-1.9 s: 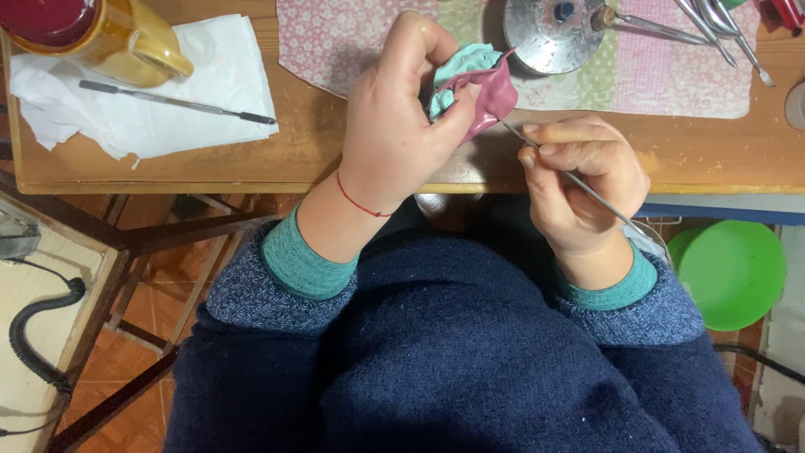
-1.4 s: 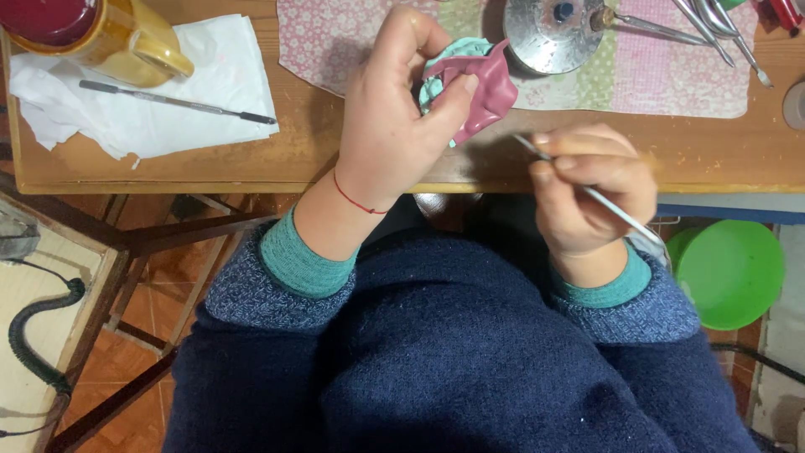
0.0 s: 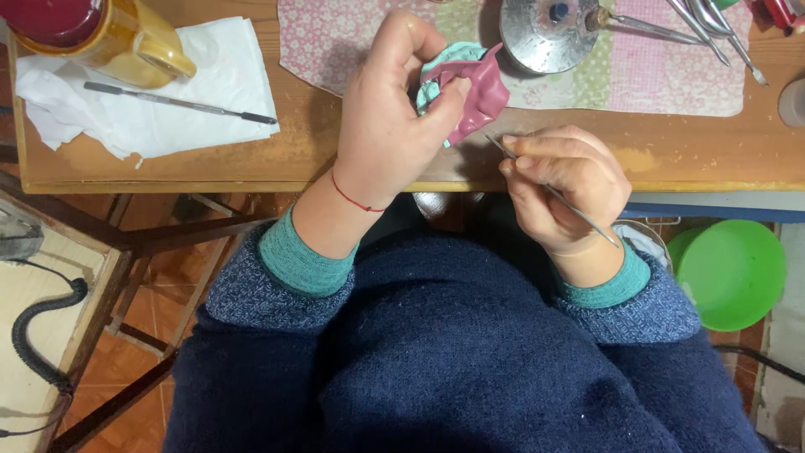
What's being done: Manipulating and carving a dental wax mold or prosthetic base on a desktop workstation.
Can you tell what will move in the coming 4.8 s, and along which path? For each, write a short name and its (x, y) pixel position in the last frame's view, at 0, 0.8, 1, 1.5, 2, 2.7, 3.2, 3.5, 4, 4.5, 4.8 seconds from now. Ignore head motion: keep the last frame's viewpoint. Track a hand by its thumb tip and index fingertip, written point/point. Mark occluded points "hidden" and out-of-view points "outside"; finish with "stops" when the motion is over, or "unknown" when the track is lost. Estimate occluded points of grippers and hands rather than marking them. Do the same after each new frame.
teal dental cast with pink wax sheet: (467, 89) (442, 81) (444, 76) (466, 84) (472, 94) (471, 77) (469, 83) (467, 83) (473, 100) (476, 108) (471, 108)
flat-handled steel wax knife: (552, 190) (553, 184) (581, 179) (707, 225) outside (686, 161) (615, 171) (615, 169) (639, 162) (641, 160) (668, 162)
plastic alcohol torch bottle: (794, 103) (794, 103) (794, 103) (794, 103) outside (637, 123) (546, 146) (545, 144) (571, 126) (567, 125) (600, 130)
left hand: (464, 79)/(438, 58) (434, 66)/(412, 42) (445, 68)/(422, 49) (474, 86)/(470, 45) (479, 85)/(479, 56) (453, 75)/(466, 24) (455, 76)/(468, 30) (448, 80)/(458, 33) (453, 95)/(472, 67) (463, 103)/(474, 86) (457, 102)/(475, 84)
right hand: (501, 158)/(529, 165) (501, 154)/(524, 162) (523, 146)/(547, 153) (742, 173)/(751, 142) (792, 89)/outside (603, 164)/(679, 149) (528, 185)/(597, 176) (527, 180)/(598, 170) (542, 153)/(624, 155) (543, 152)/(622, 161) (576, 161)/(643, 160)

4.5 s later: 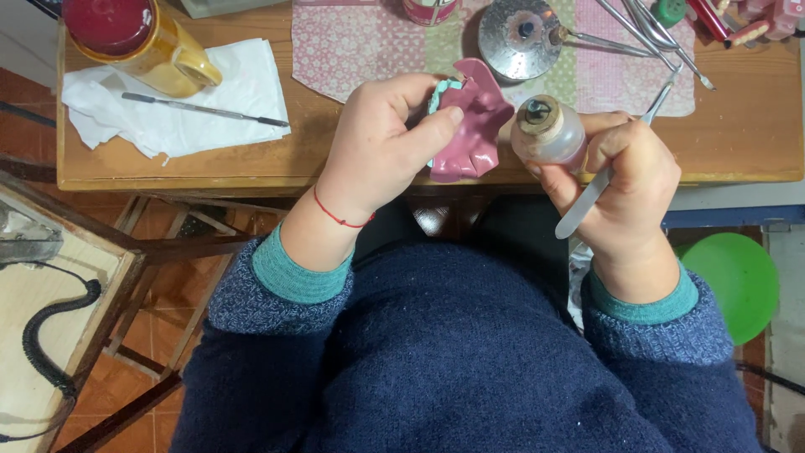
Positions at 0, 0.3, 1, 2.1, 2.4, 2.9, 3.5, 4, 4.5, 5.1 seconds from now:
teal dental cast with pink wax sheet: (468, 121) (464, 121) (488, 141) (496, 148) (499, 149) (495, 148) (480, 150) (481, 158) stops
flat-handled steel wax knife: (614, 161) (639, 163) (797, 137) (609, 199) (622, 182) (591, 206) (574, 198) (574, 204) (574, 210) (578, 211)
plastic alcohol torch bottle: (547, 133) (579, 137) (774, 94) (782, 86) stops
left hand: (456, 116)/(465, 103) (451, 116)/(467, 101) (491, 134)/(497, 107) (494, 141)/(501, 108) (497, 146)/(511, 108) (495, 145)/(509, 111) (483, 144)/(493, 108) (479, 153)/(493, 125) (479, 156)/(491, 132) (482, 158)/(495, 134)
right hand: (530, 159)/(597, 162) (559, 166)/(618, 163) (751, 133)/(788, 129) (543, 169)/(551, 157) (569, 156)/(607, 152) (542, 164)/(582, 174) (520, 163)/(557, 171) (518, 170)/(552, 176) (518, 176)/(554, 183) (524, 177)/(558, 184)

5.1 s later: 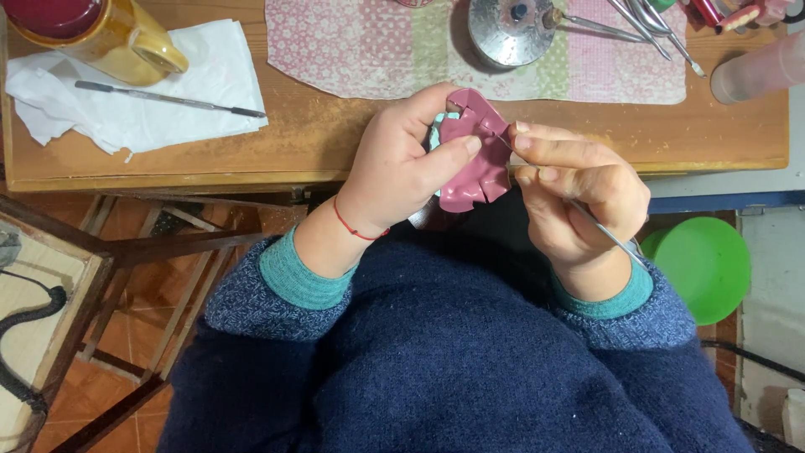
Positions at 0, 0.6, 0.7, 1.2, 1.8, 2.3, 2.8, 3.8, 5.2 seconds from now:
teal dental cast with pink wax sheet: (473, 147) (471, 150) (471, 149) (469, 139) (467, 141) (468, 140) (449, 102) (417, 58) (438, 55)
flat-handled steel wax knife: (572, 201) (569, 203) (568, 202) (567, 195) (559, 195) (555, 197) (789, 224) (625, 87) (567, 159)
plastic alcohol torch bottle: (761, 72) (761, 72) (761, 72) (761, 72) (761, 72) (761, 72) (761, 72) (568, 66) (515, 114)
left hand: (471, 144)/(485, 118) (471, 140)/(488, 115) (472, 140)/(489, 114) (471, 131)/(479, 98) (467, 127)/(471, 99) (469, 129)/(473, 96) (453, 97)/(445, 34) (424, 76)/(420, 21) (439, 80)/(402, 13)
right hand: (516, 165)/(552, 173) (514, 171)/(556, 177) (515, 170)/(556, 176) (519, 154)/(556, 166) (512, 153)/(546, 166) (513, 150)/(540, 167) outside/(793, 147) (577, 77)/(610, 76) (498, 145)/(564, 143)

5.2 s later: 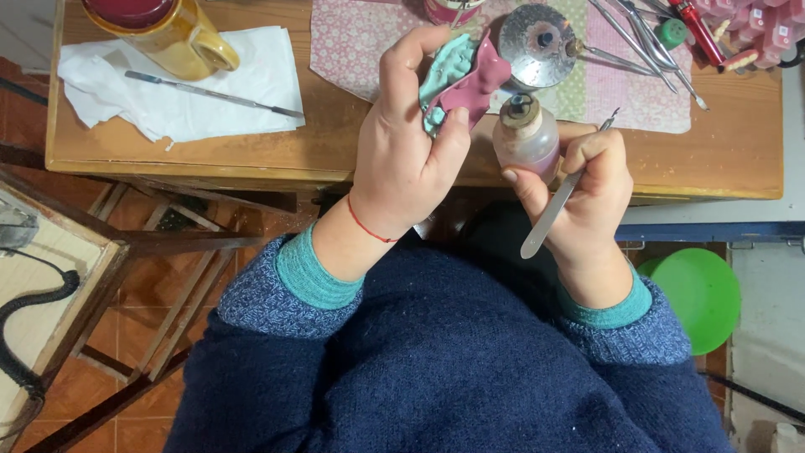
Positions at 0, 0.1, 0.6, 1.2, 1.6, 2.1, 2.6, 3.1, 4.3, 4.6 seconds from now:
teal dental cast with pink wax sheet: (463, 81) (466, 84) (465, 124) (474, 122) (486, 121) (480, 127) (479, 125) (477, 127) (472, 126) (468, 124)
flat-handled steel wax knife: (571, 182) (573, 178) (671, 182) (761, 180) (773, 238) (603, 207) (565, 195) (562, 193) (546, 200) (538, 203)
plastic alcohol torch bottle: (526, 138) (529, 132) (650, 123) (741, 137) (760, 120) stops
left hand: (461, 103)/(436, 42) (461, 107)/(440, 45) (477, 124)/(477, 78) (490, 114)/(492, 91) (499, 112)/(500, 87) (475, 119)/(482, 85) (482, 125)/(471, 88) (481, 130)/(469, 90) (471, 129)/(461, 89) (466, 127)/(458, 87)
right hand: (507, 166)/(569, 168) (510, 163)/(570, 165) (622, 146)/(676, 162) (731, 153)/(781, 171) outside/(767, 193) (559, 169)/(584, 150) (519, 147)/(547, 159) (515, 145)/(544, 160) (509, 150)/(527, 165) (508, 152)/(525, 167)

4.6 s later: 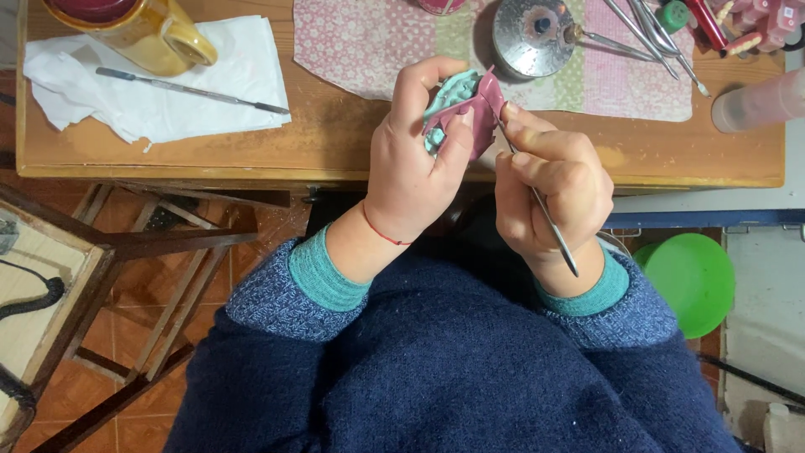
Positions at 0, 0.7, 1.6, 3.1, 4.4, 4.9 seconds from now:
teal dental cast with pink wax sheet: (463, 112) (453, 110) (450, 111) (473, 141) (476, 138) (482, 162)
flat-handled steel wax knife: (537, 195) (539, 205) (566, 173) (576, 158) (572, 151) (580, 156)
left hand: (461, 115)/(452, 72) (461, 103)/(453, 74) (460, 104)/(472, 79) (483, 134)/(483, 97) (488, 130)/(489, 94) (488, 157)/(500, 114)
right hand: (506, 141)/(524, 158) (516, 163)/(537, 173) (545, 124)/(547, 111) (515, 139)/(563, 138) (517, 130)/(564, 142) (509, 146)/(567, 157)

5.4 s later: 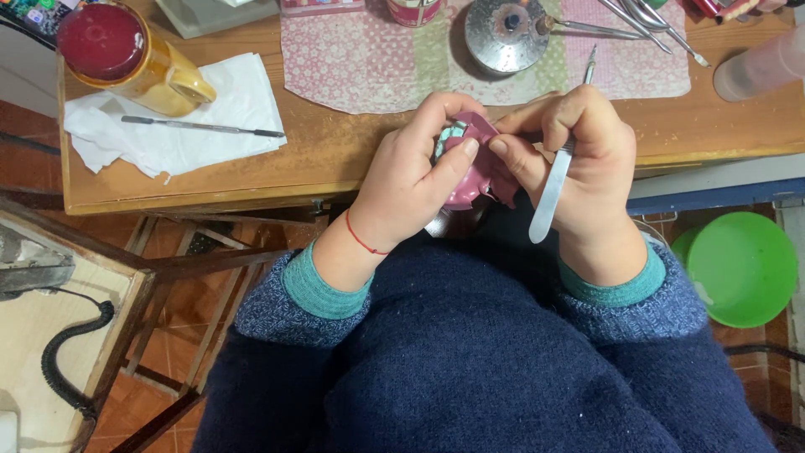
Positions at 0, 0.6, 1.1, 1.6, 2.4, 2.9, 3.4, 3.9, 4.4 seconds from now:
teal dental cast with pink wax sheet: (473, 160) (479, 165) (456, 138) (450, 124) (453, 125) (470, 142) (484, 157) stops
flat-handled steel wax knife: (566, 148) (580, 153) (781, 112) (614, 144) (573, 165) outside (722, 149) (589, 177) (561, 205)
plastic alcohol torch bottle: (762, 69) (762, 69) (785, 71) (567, 111) (503, 136) (794, 82) (762, 79) stops
left hand: (473, 143)/(480, 114) (481, 151)/(486, 119) (447, 133)/(461, 99) (432, 125)/(453, 89) (439, 126)/(445, 83) (463, 142)/(473, 101) (481, 147)/(496, 124) (486, 147)/(502, 116) (485, 143)/(498, 111)
right hand: (500, 142)/(556, 147) (516, 143)/(569, 146) (735, 95)/(804, 104) (550, 153)/(603, 133) (495, 171)/(560, 156) (764, 93)/(802, 79) outside/(802, 149) (552, 170)/(562, 153) (521, 163)/(549, 173)

